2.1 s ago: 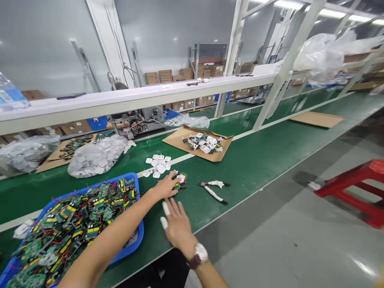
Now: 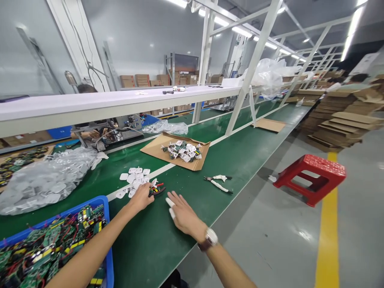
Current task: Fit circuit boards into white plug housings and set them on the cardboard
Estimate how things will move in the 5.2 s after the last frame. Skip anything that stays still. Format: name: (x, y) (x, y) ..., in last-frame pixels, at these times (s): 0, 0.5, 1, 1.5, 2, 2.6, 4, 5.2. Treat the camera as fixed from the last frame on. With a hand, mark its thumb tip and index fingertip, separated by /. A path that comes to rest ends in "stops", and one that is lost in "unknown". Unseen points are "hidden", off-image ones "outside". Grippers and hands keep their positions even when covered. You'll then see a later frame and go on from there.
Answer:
white-handled cutters: (218, 182) (218, 182) (214, 180) (212, 192) (179, 201) (167, 211) (132, 237) (133, 238)
red-handled pliers: (157, 190) (146, 194) (152, 215) stops
white plug housing: hidden hidden (160, 206) (155, 205) (156, 229) (107, 252) (63, 267) (78, 266)
green circuit board: hidden hidden (151, 216) (145, 215) (148, 228) (87, 280) outside hidden
left hand: (150, 195)/(152, 187) (140, 200)/(140, 192) (151, 221)/(156, 203) (150, 222)/(149, 212) (149, 230)/(152, 229) (101, 264)/(102, 265) (64, 264)/(86, 269) (83, 267)/(95, 284)
right hand: (172, 208)/(166, 198) (231, 211)/(234, 206) (212, 184)/(213, 176) (215, 195)/(218, 194) (177, 206)/(176, 199) (165, 215)/(164, 217) (126, 239)/(122, 246) (128, 240)/(128, 250)

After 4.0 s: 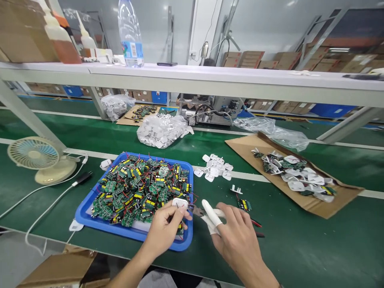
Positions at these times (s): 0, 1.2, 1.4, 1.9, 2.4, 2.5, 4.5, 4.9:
white-handled cutters: (207, 217) (210, 221) (210, 223) (224, 226) (213, 227) (212, 225) hidden (299, 249)
white plug housing: (180, 204) (188, 212) (188, 214) (196, 223) (194, 218) (193, 217) (180, 163) (193, 172)
green circuit board: (180, 229) hidden hidden (190, 254) hidden hidden (177, 171) (193, 188)
left hand: (185, 205)/(191, 219) (193, 217)/(197, 237) (193, 219)/(196, 240) (201, 227)/(204, 243) (198, 223)/(199, 247) (197, 223)/(199, 245) (184, 174)/(174, 173) (199, 175)/(194, 167)
right hand: (221, 223)/(214, 226) (220, 225)/(218, 234) (223, 228)/(214, 228) (224, 227)/(216, 210) (228, 231)/(227, 243) (226, 230)/(224, 238) unknown

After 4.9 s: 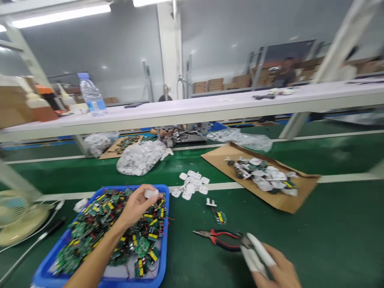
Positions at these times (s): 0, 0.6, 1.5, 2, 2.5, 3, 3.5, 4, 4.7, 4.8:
white-handled cutters: (251, 250) (181, 231) (172, 232) (198, 233) (265, 239) (262, 239) (269, 234) (203, 232) (168, 236) (167, 235)
white plug housing: (151, 194) (159, 222) (158, 224) (148, 201) (162, 189) (172, 195) (183, 201) (192, 208) stops
green circuit board: (152, 210) (150, 247) (152, 255) hidden hidden hidden hidden hidden hidden hidden
white plug housing: (211, 203) (211, 203) (211, 203) (211, 203) (211, 203) (210, 203) (204, 199) (169, 217) (148, 235) (147, 236)
green circuit board: (220, 217) (220, 217) (220, 217) (220, 217) (220, 217) (220, 217) (209, 210) (164, 244) (145, 265) (142, 268)
left hand: (156, 196)/(154, 188) (156, 219)/(161, 205) (150, 222)/(157, 212) (143, 204)/(147, 192) (165, 190)/(169, 189) (204, 200)/(212, 200) (202, 201)/(209, 195) (167, 218)/(171, 203) (138, 232)/(147, 218) (138, 233)/(147, 225)
right hand: (247, 252)/(244, 237) (188, 231)/(181, 216) (184, 234)/(183, 247) (208, 238)/(205, 236) (270, 246)/(268, 235) (269, 246)/(267, 234) (272, 241)/(273, 247) (200, 238)/(194, 221) (178, 240)/(176, 247) (177, 240)/(175, 247)

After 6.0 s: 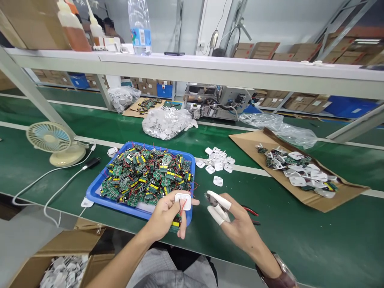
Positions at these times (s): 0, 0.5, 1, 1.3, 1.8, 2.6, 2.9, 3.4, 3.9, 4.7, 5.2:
white-handled cutters: (215, 204) (204, 204) (203, 205) (203, 211) (211, 206) (208, 214) (209, 225) (267, 223) (294, 237) (298, 238) (309, 234)
white plug housing: (183, 202) (188, 202) (188, 202) (189, 202) (187, 201) (189, 209) (187, 206) (183, 193) hidden hidden hidden
green circuit board: (177, 222) (185, 227) (188, 228) (185, 228) (185, 226) (183, 233) (183, 226) hidden hidden hidden hidden
left hand: (185, 196)/(192, 197) (192, 198)/(195, 192) (194, 200)/(196, 193) (193, 202)/(199, 198) (191, 198)/(194, 190) (195, 206)/(197, 200) (194, 204)/(197, 200) (183, 205)/(197, 195) (175, 214)/(186, 198) (213, 180)/(221, 155) (228, 176)/(230, 159)
right hand: (213, 205)/(206, 197) (219, 208)/(212, 209) (219, 210)/(213, 214) (218, 216)/(208, 217) (223, 209)/(219, 213) (219, 215)/(211, 215) (206, 226)/(197, 216) (261, 224)/(260, 209) (300, 247)/(297, 232) (308, 251)/(304, 237) (327, 249)/(315, 233)

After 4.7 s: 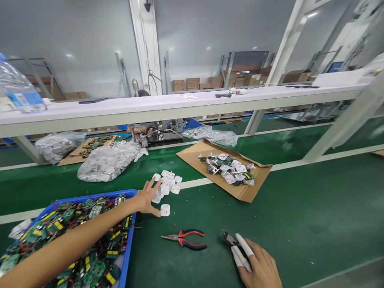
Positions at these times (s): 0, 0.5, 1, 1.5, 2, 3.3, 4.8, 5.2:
white-handled cutters: (235, 244) (241, 234) (225, 215) (225, 275) (255, 261) (132, 252) (127, 271) (132, 262)
cardboard sheet holding plug assemblies: (226, 170) (226, 170) (225, 176) (227, 198) stops
white plug housing: hidden hidden hidden hidden (199, 201) (93, 252) (90, 267) (97, 264)
left hand: (159, 211)/(163, 180) (171, 200)/(172, 181) (172, 203)/(173, 192) (225, 224)/(232, 213) (196, 194)/(201, 202) (86, 243)/(100, 248) (91, 270)/outside (98, 268)/(114, 282)
right hand: (245, 255)/(237, 240) (256, 243)/(244, 231) (236, 217)/(229, 214) (236, 276)/(223, 259) (236, 255)/(235, 238) (128, 253)/(129, 261) (144, 276)/(129, 269) (142, 265)/(140, 276)

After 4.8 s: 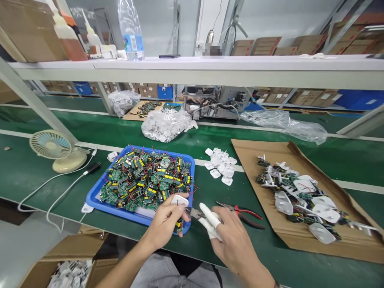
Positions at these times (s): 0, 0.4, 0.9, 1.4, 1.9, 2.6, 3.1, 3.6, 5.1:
white-handled cutters: (202, 217) (204, 212) (206, 220) (203, 211) (200, 217) (281, 237) (283, 251) (286, 253) (220, 209)
white plug housing: (179, 202) (182, 202) (184, 203) (184, 205) (185, 205) (172, 162) hidden hidden hidden
green circuit board: (178, 226) (184, 228) (183, 230) (186, 231) (186, 233) hidden hidden hidden hidden
white plug with wired circuit board: hidden hidden hidden hidden hidden hidden hidden (292, 203) (190, 202)
left hand: (184, 204)/(189, 223) (187, 205)/(194, 219) (182, 206)/(187, 227) (186, 209)/(192, 223) (186, 211)/(190, 230) (177, 171)/(184, 159) (220, 165)/(226, 162) (291, 213)/(298, 207) (195, 202)/(193, 209)
right hand: (218, 227)/(204, 216) (216, 219)/(214, 225) (217, 228)/(202, 211) (218, 216)/(212, 219) (210, 223)/(202, 225) (283, 247)/(287, 229) (292, 256)/(292, 241) (294, 259)/(296, 243) (207, 205)/(206, 196)

